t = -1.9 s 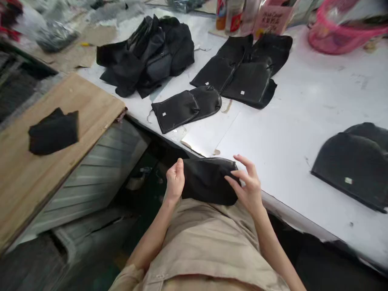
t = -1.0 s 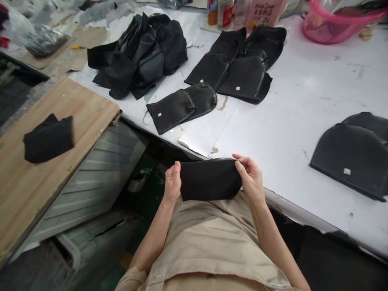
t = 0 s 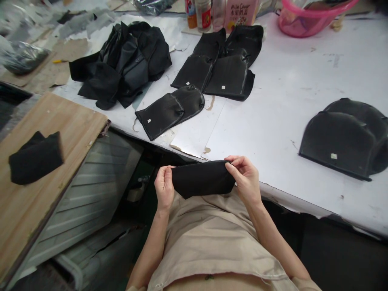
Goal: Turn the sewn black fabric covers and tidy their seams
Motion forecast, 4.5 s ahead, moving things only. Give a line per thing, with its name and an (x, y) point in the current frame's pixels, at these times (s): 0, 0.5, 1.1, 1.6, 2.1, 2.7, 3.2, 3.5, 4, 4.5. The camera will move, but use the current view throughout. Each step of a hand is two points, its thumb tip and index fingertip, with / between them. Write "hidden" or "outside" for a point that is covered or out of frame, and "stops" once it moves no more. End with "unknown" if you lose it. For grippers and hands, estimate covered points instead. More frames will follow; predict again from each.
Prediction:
black fabric cover: (202, 179) (202, 179) (205, 182) (208, 184) (204, 185) (204, 189) (203, 186) (203, 189) (203, 190) (208, 190)
left hand: (169, 169)/(174, 169) (168, 170)/(173, 172) (203, 173)/(200, 176) (195, 178)/(187, 186) (184, 183)/(179, 190) (182, 184)/(182, 188) (202, 176)/(204, 180) (205, 172)/(205, 178) (207, 173)/(205, 176) (209, 175)/(206, 179)
right hand: (227, 164)/(233, 168) (226, 163)/(231, 167) (219, 168)/(225, 171) (223, 170)/(231, 174) (227, 168)/(234, 172) (220, 175)/(229, 179) (208, 183)/(219, 181) (207, 181)/(215, 182) (207, 181)/(212, 183) (211, 174)/(214, 170)

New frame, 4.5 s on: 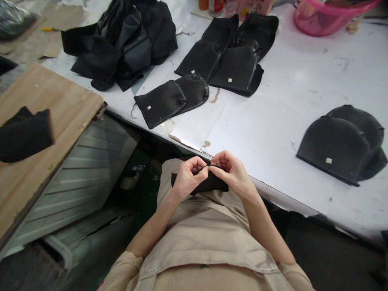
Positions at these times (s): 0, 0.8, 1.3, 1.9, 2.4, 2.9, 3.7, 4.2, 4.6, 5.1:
black fabric cover: (206, 183) (205, 184) (206, 182) (205, 181) (203, 182) (206, 176) (207, 179) (199, 170) (199, 171) (203, 170)
left hand: (208, 168)/(205, 172) (208, 168)/(206, 173) (207, 165)/(206, 172) (209, 168)/(208, 173) (203, 166)/(196, 172) (187, 160)/(184, 169) (191, 164)/(191, 165) (188, 158)/(184, 164) (186, 159)/(183, 164) (189, 161)/(189, 162)
right hand: (210, 167)/(214, 164) (211, 173)/(211, 168) (213, 167)/(216, 170) (212, 166)/(215, 170) (209, 168)/(213, 170) (225, 162)/(228, 172) (215, 160)/(222, 166) (219, 165)/(222, 164) (219, 164)/(224, 167) (218, 161)/(223, 164)

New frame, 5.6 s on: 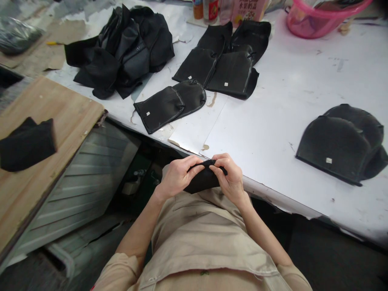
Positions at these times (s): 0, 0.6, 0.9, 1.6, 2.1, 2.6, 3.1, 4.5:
black fabric cover: (202, 179) (200, 183) (201, 183) (202, 183) (202, 186) (201, 185) (201, 184) (191, 178)
left hand: (202, 167)/(203, 168) (207, 164)/(204, 169) (208, 167)/(203, 171) (207, 169)/(202, 173) (211, 171)/(206, 175) (212, 168)/(206, 172) (213, 174)/(208, 172) (175, 161)/(170, 167)
right hand: (213, 166)/(214, 169) (208, 170)/(208, 173) (210, 165)/(214, 168) (213, 169)/(211, 167) (211, 174)/(213, 169) (213, 177)/(214, 175) (215, 168)/(218, 171) (214, 179)/(219, 178)

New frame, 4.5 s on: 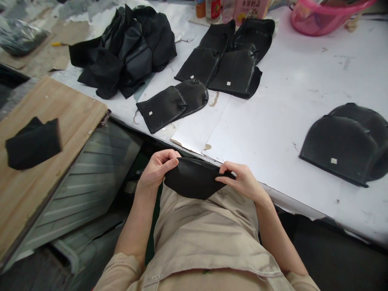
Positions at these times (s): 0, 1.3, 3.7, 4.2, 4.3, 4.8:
black fabric cover: (194, 178) (207, 180) (77, 181) hidden hidden hidden
stack of black fabric covers: (366, 119) (366, 119) (366, 119) (366, 119) (366, 119) outside
left hand: (178, 161)/(173, 167) (184, 168)/(182, 158) (140, 158)/(150, 160) unknown
right hand: (217, 179)/(222, 178) (239, 151)/(243, 168) (210, 113)/(213, 113) (284, 158)/(279, 160) (301, 162)/(299, 161) (316, 156)/(308, 156)

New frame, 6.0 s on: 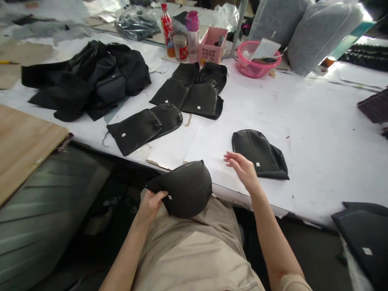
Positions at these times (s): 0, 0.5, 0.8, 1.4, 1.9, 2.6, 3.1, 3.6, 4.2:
black fabric cover with white sticker: (183, 189) (178, 186) (180, 189) (186, 191) (192, 192) (187, 190) (185, 202) (170, 197) (164, 200)
left hand: (168, 190)/(168, 182) (165, 190)/(165, 180) (163, 190)/(164, 181) (163, 189)/(166, 173) (165, 205)/(161, 200) (173, 192)/(178, 188) (164, 180)/(161, 172) (157, 181)/(154, 188) (158, 183)/(153, 190)
right hand: (229, 159)/(226, 154) (200, 177)/(206, 175) (198, 180)/(204, 177) (206, 183)/(212, 179) (219, 177)/(225, 172) (207, 173)/(213, 172) (201, 177)/(200, 172) (194, 185)/(200, 170) (175, 204)/(179, 194)

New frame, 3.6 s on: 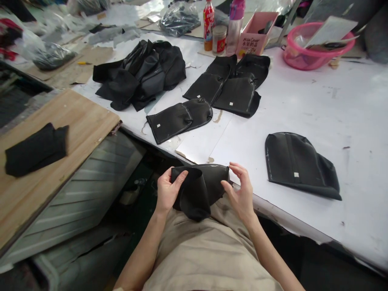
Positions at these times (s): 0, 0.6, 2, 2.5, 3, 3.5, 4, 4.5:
black fabric cover with white sticker: (199, 190) (194, 191) (202, 188) (203, 187) (205, 188) (209, 191) (206, 198) (206, 201)
left hand: (186, 172)/(182, 178) (187, 174)/(181, 180) (180, 171)/(178, 182) (179, 170)/(178, 181) (179, 171)/(183, 172) (202, 181)/(199, 178) (191, 187)/(179, 195) (216, 187)/(204, 191)
right hand: (221, 183)/(229, 169) (202, 197)/(206, 189) (228, 175)/(231, 178) (229, 174)/(234, 178) (228, 174)/(233, 177) (219, 179)/(226, 181) (222, 181)/(230, 184) (217, 187)/(221, 189)

